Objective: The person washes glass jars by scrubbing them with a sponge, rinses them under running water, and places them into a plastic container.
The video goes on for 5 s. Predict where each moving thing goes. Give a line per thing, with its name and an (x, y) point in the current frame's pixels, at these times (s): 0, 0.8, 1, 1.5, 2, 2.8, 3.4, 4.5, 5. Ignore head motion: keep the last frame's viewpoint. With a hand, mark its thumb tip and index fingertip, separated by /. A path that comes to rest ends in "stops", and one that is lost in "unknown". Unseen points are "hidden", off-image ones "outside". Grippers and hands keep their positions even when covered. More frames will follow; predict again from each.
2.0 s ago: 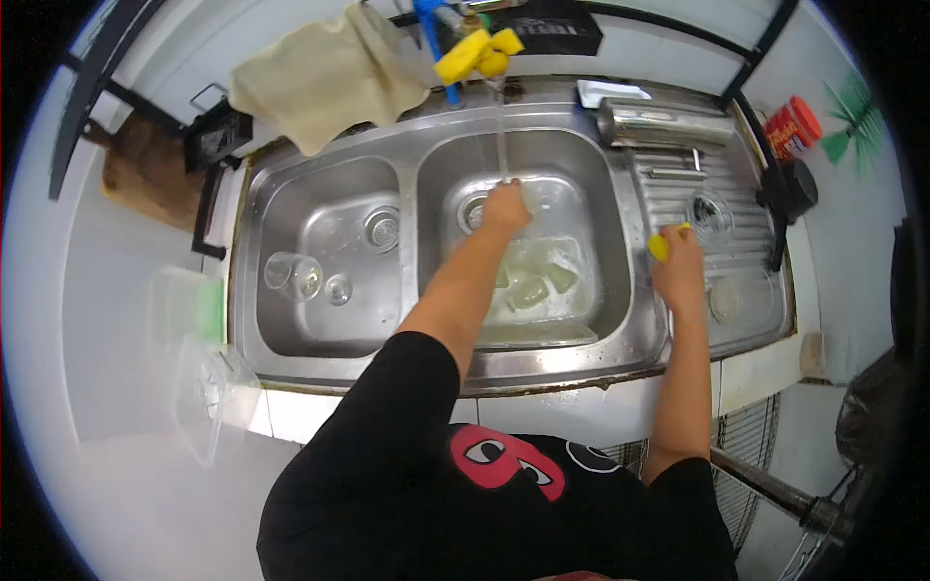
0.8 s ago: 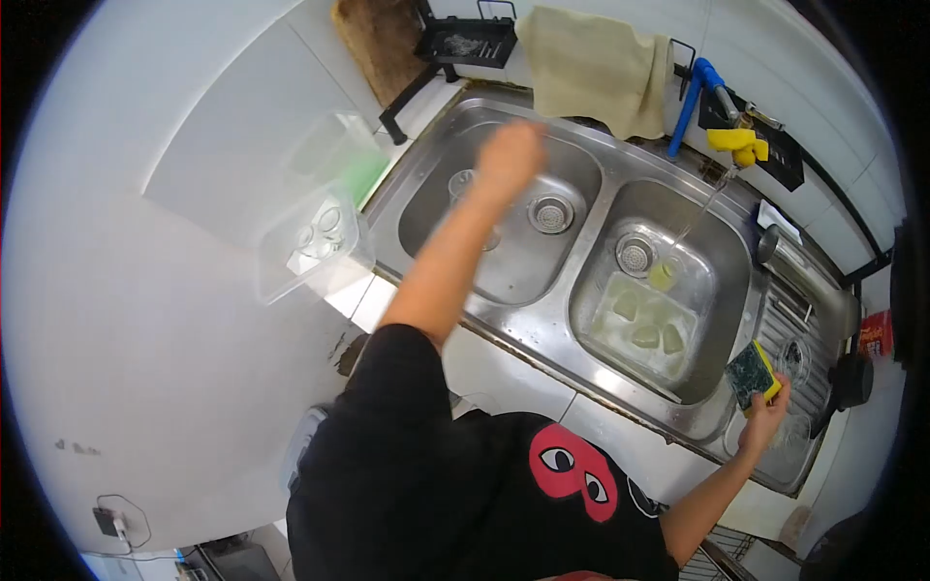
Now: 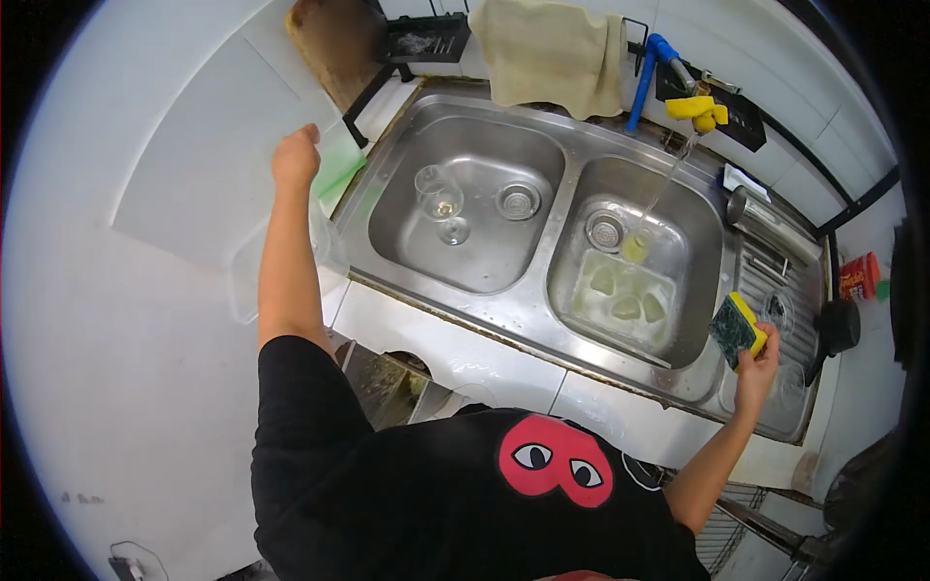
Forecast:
yellow and green sponge: (737, 328) (738, 328) (730, 327) (615, 236) (522, 184) (509, 179) (681, 256) (672, 239) (678, 234)
clear plastic tub with green soap: (325, 157) (502, 148) (510, 180) stops
left hand: (306, 146)/(314, 138) (488, 154)/(496, 151) (507, 183)/(513, 181) (579, 237)/(610, 215) (507, 196)/(521, 184) (504, 161)/(501, 157) (655, 237)/(656, 228) (647, 214)/(665, 225) (661, 238)/(676, 252)
right hand: (743, 356)/(757, 325) (745, 355)/(756, 326) (735, 350)/(747, 322) (633, 248)/(638, 236) (689, 278)/(685, 275) (691, 287)/(690, 279) (669, 276)/(687, 236) (678, 232)/(701, 218) (676, 238)/(688, 231)

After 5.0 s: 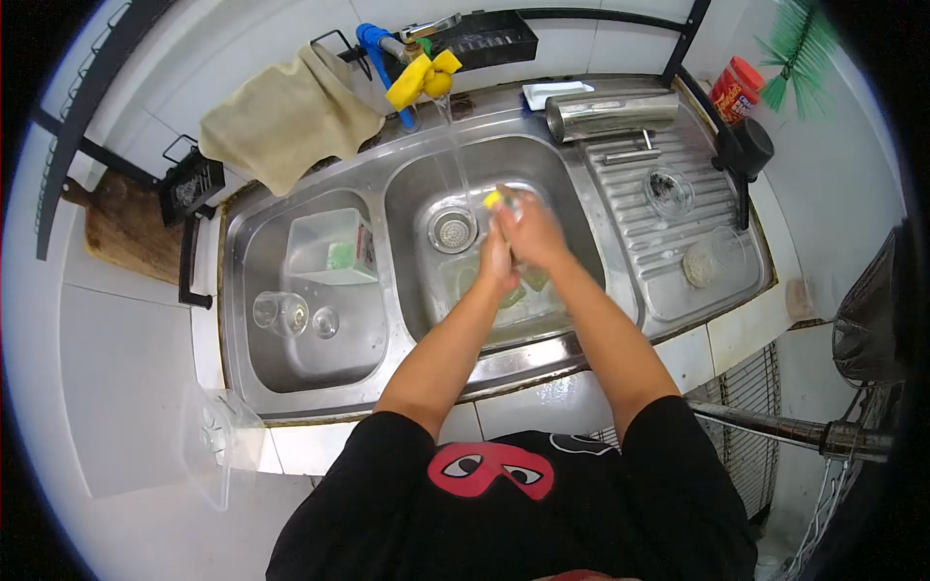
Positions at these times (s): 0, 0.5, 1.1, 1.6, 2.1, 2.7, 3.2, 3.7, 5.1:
yellow and green sponge: (498, 203) (523, 229) (522, 233) (517, 245) (514, 252) (501, 256) (493, 262) (498, 233) (514, 220)
small glass jar: (490, 227) (500, 231) (499, 247) (497, 253) (494, 265) (483, 250) (490, 243) (497, 224) (505, 236)
left hand: (488, 215)/(517, 213) (512, 253)/(504, 229) (509, 275)/(509, 255) (507, 277)/(509, 255) (502, 290)/(507, 265) (493, 247)/(504, 238) (487, 212)/(494, 210) (488, 204)/(490, 192) (516, 257)/(515, 223)
right hand: (496, 211)/(509, 189) (514, 220)/(515, 212) (529, 250)/(518, 227) (528, 260)/(515, 239) (527, 270)/(518, 256) (505, 279)/(507, 262) (524, 278)/(520, 268) (498, 254)/(495, 239) (500, 191)/(516, 210)

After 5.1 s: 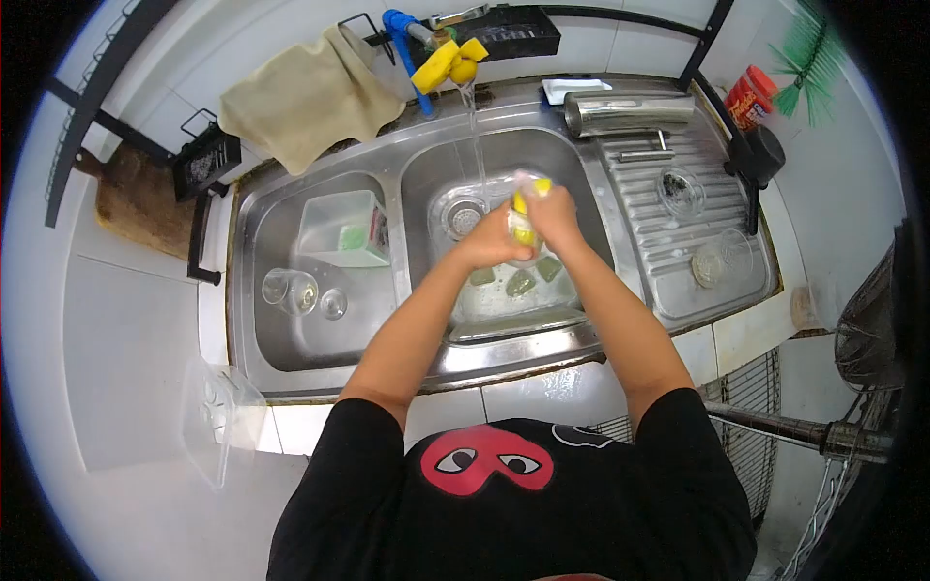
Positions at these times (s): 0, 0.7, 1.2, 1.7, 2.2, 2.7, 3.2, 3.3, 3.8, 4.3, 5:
yellow and green sponge: (529, 209) (540, 185) (575, 187) (489, 176) (498, 238) (531, 208) (537, 241) (534, 239) (514, 248) (504, 249) (511, 232)
small glass jar: (522, 222) (504, 195) (497, 191) stops
small glass jar: (482, 275) (482, 275) (482, 275) (483, 272) (494, 261) (510, 245) (512, 253) (515, 253) (495, 251) (501, 245) (513, 225)
left hand: (530, 245)/(530, 211) (508, 180)/(494, 175) (497, 208)/(481, 183) (498, 282)/(494, 247) (496, 224)/(509, 224) (523, 247)/(510, 212) (520, 276)/(529, 238) (521, 271)/(529, 234) (500, 221)/(504, 226) (510, 217)/(511, 221) (505, 204)/(510, 193)
right hand: (517, 180)/(531, 200) (538, 190)/(547, 195) (576, 185)/(578, 178) (489, 175)/(492, 158) (507, 245)/(503, 217) (536, 215)/(539, 200) (550, 256)/(547, 241) (544, 252)/(545, 233) (531, 266)/(533, 246) (496, 267)/(501, 266) (509, 252)/(510, 250)

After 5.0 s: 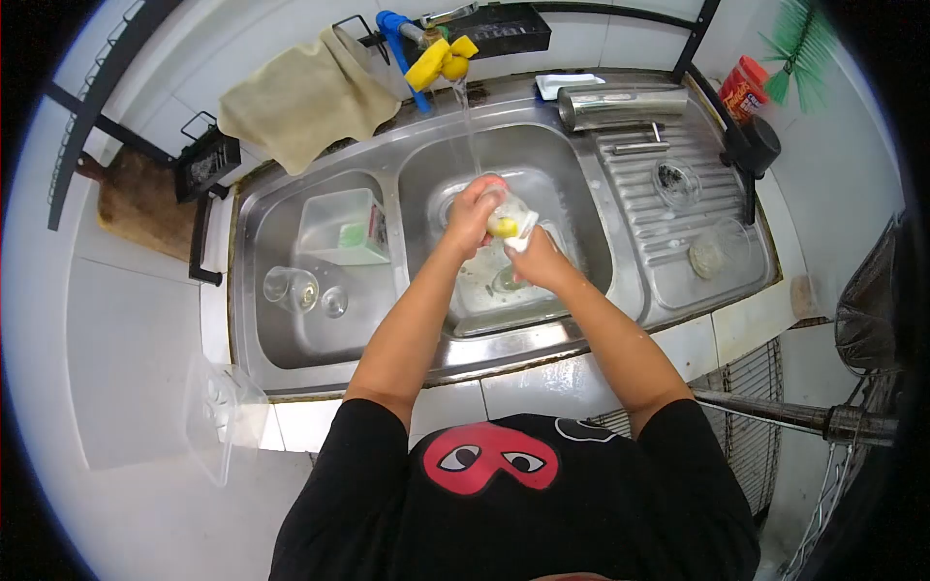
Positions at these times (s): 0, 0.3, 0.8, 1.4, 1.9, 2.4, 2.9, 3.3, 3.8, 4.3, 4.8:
yellow and green sponge: (507, 225) (497, 206) (488, 208) (497, 217) (517, 226) (562, 176) (548, 190) (481, 162) (520, 219) (508, 208) (520, 209)
small glass jar: (507, 216) (498, 203) (485, 197) (494, 214) (505, 227) (456, 192) (465, 173) stops
small glass jar: (509, 279) (509, 279) (509, 279) (509, 279) (509, 279) (509, 279) (509, 279) (510, 274) (507, 238) (499, 228) (477, 215)
left hand: (500, 197)/(504, 186) (490, 195)/(498, 178) (480, 195)/(481, 173) (493, 216)/(496, 194) (518, 253)/(517, 215) (468, 193)/(447, 186) (469, 190)/(447, 171) (515, 289)/(512, 257) (523, 260)/(504, 223) (510, 224)/(497, 206) (445, 192)/(471, 187)
right hand: (505, 245)/(506, 244) (506, 240)/(504, 238) (497, 229)/(487, 227) (506, 238)/(492, 237) (515, 206)/(511, 217) (568, 165)/(567, 176) (556, 187)/(558, 173) (477, 157)/(485, 150) (531, 224)/(526, 196) (512, 226)/(505, 202) (521, 224)/(528, 207)

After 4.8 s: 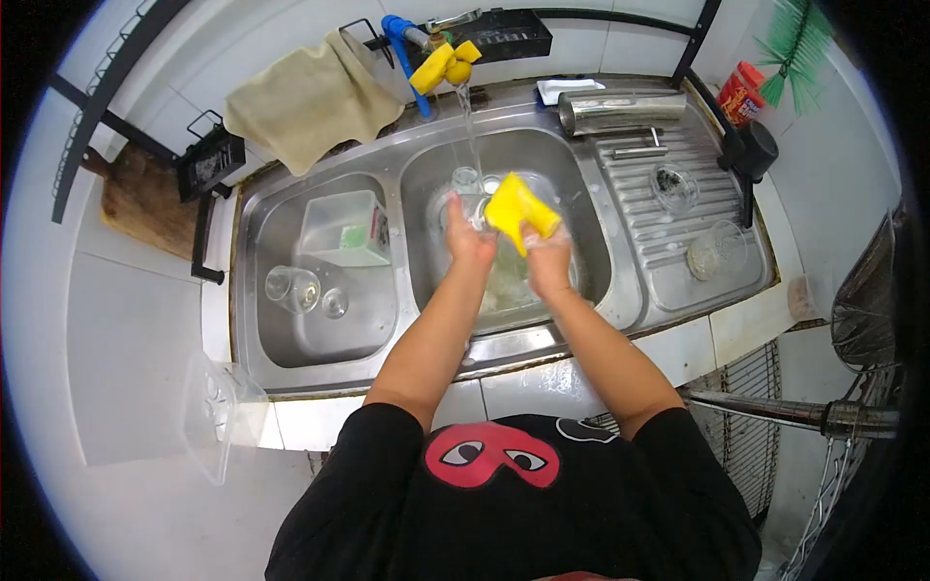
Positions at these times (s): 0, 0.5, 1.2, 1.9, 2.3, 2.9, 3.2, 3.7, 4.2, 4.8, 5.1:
yellow and green sponge: (520, 211) (506, 239) (486, 233) (487, 222) (490, 234) (495, 221) (501, 229) (501, 227) (521, 228) (584, 163) (607, 173)
small glass jar: (478, 216) (490, 227) (475, 226) (479, 216) (491, 228) (494, 219) (496, 222) (498, 225) (512, 228) (536, 195) (534, 200)
left hand: (447, 194)/(472, 190) (472, 195)/(474, 201) (471, 196)/(472, 199) (471, 182)/(484, 184) (486, 203)/(499, 222) (478, 194)/(498, 214) (495, 229)/(494, 208) (492, 251)/(505, 210) (516, 249)/(523, 209) (548, 214)/(529, 184) (527, 261)/(525, 221)
right hand: (521, 226)/(528, 209) (520, 237)/(511, 220) (503, 259)/(497, 240) (494, 250)/(500, 236) (517, 236)/(507, 214) (504, 230)/(496, 212) (511, 235)/(498, 209) (501, 237)/(495, 223) (514, 234)/(514, 227) (594, 159)/(595, 156) (606, 175)/(610, 166)

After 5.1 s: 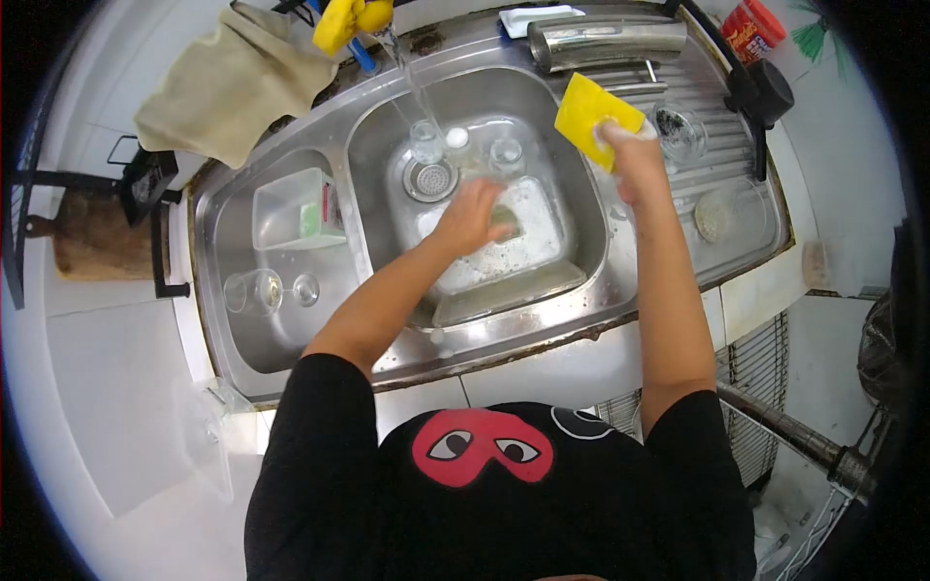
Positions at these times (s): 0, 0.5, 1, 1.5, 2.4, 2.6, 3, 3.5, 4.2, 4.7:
yellow and green sponge: (596, 121) (577, 136) (571, 164) (492, 182) (472, 171) (510, 145) (484, 201) (460, 207) (469, 220) (458, 205)
small glass jar: (504, 224) (495, 235) (485, 245) (483, 197) (457, 172) (456, 182) (464, 188) (456, 191) (466, 210) (459, 195)
left hand: (505, 226)/(498, 179) (520, 247)/(536, 234) (478, 266)/(494, 228) (510, 204)/(485, 180) (424, 172)/(457, 164) (411, 178)/(434, 174) (433, 168)/(444, 164) (433, 167)/(449, 173) (448, 178)/(462, 183) (445, 172)/(471, 191)
right hand: (596, 124)/(599, 111) (581, 141)/(577, 98) (565, 161)/(569, 128) (499, 193)/(487, 170) (482, 183)/(482, 152) (506, 166)/(508, 139) (496, 210)/(487, 195) (488, 225)/(486, 201) (471, 257)/(472, 226) (485, 205)/(477, 171)

